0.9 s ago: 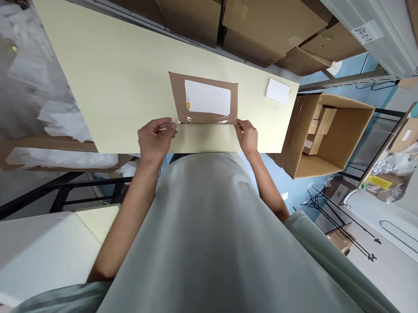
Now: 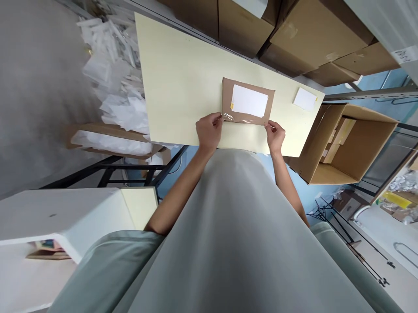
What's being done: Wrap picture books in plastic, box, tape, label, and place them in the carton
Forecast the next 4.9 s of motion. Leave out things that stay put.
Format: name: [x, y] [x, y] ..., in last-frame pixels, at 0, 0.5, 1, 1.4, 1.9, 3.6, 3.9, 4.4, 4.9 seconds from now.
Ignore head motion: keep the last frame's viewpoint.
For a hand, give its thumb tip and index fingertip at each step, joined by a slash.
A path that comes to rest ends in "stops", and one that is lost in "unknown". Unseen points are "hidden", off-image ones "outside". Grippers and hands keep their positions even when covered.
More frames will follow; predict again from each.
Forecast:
small cardboard box with white label: [248, 103] [249, 104] [236, 119] [235, 116] [232, 119] [259, 106] [265, 105] stops
white adhesive label sheet: [305, 98] [305, 98] [305, 98] [305, 98] [305, 98] [305, 98] [305, 98] [297, 101] [298, 101]
left hand: [221, 118]/[224, 117] [230, 118]/[226, 107] [216, 97]/[212, 101] [236, 100]/[211, 77] [218, 103]/[214, 89] [247, 114]/[232, 109] [289, 102]/[283, 95] [287, 105]/[288, 102] [287, 99]/[287, 99]
right hand: [265, 122]/[266, 121] [263, 124]/[266, 116] [259, 117]/[258, 124] [253, 110]/[258, 114] [257, 119]/[258, 113] [265, 130]/[267, 131] [304, 111]/[303, 109] [301, 109]/[299, 108] [301, 109]/[298, 111]

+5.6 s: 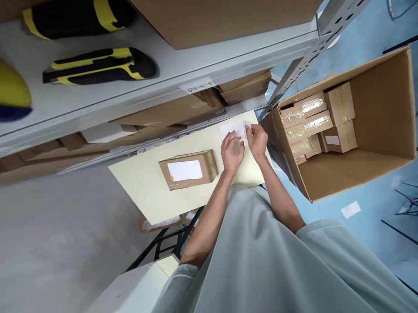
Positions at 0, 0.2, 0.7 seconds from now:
white adhesive label sheet: [236, 130] [247, 127] [252, 125]
left hand: [240, 142]/[241, 137] [244, 139]/[243, 124] [243, 136]/[245, 122]
right hand: [246, 125]/[245, 130] [260, 118]/[259, 120] [266, 118]/[264, 122]

